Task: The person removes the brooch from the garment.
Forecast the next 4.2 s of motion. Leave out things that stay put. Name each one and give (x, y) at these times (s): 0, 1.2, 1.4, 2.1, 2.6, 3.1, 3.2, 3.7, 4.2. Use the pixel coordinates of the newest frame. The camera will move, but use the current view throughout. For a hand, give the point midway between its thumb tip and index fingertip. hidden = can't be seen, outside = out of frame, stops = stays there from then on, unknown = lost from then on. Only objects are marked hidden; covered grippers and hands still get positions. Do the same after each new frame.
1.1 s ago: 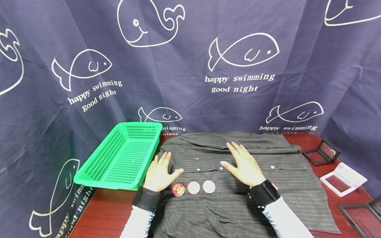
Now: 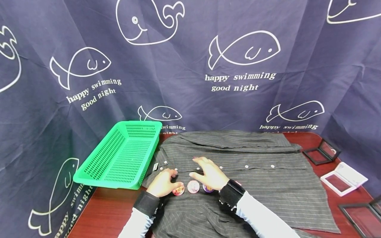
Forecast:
left hand: (183, 180) (179, 189) stops
right hand: (195, 167) (188, 182) (187, 184) (187, 187) (186, 188) (186, 186) stops

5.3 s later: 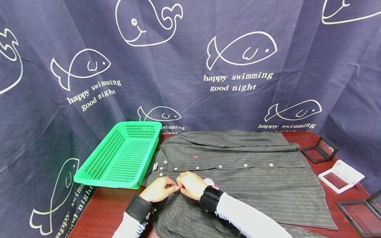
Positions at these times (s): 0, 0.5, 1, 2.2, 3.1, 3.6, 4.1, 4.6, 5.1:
right hand: (186, 189) (186, 194) (186, 196) (183, 197) stops

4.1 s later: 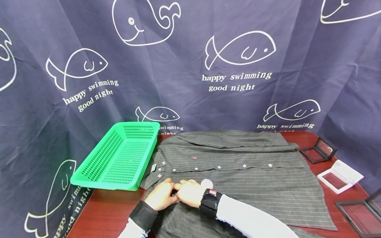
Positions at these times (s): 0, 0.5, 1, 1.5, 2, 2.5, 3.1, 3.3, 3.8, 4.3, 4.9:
left hand: (180, 197) (179, 197) (180, 197) (180, 197) (180, 198) (180, 197) (180, 197) (178, 195) (176, 190) stops
right hand: (183, 200) (183, 199) (183, 200) (182, 199) (184, 199) (183, 199) (184, 195) (184, 193) (182, 189) (184, 188) (185, 188)

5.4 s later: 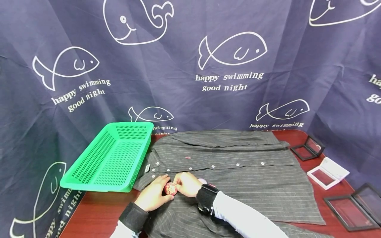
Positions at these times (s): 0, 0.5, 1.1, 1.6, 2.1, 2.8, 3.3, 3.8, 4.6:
round red brooch with yellow design: (171, 189) (171, 192) (172, 193) (175, 191) (189, 176) (214, 156) (217, 158) (220, 156) (216, 155)
left hand: (174, 189) (175, 193) (174, 194) (175, 193) (175, 194) (175, 194) (175, 193) (178, 184) (202, 168)
right hand: (179, 188) (179, 190) (181, 192) (184, 190) (197, 176) (222, 157) (225, 158) stops

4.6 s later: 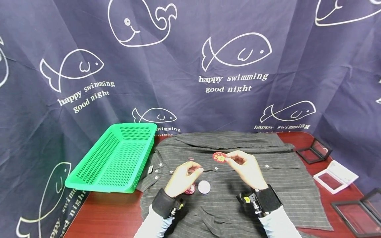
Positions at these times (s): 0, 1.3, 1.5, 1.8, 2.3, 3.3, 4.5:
round red brooch with yellow design: (220, 157) (209, 164) (209, 165) (209, 165) (208, 165) (209, 163) (210, 166)
right hand: (230, 159) (220, 168) (220, 169) (219, 169) (217, 169) (219, 157) (214, 166)

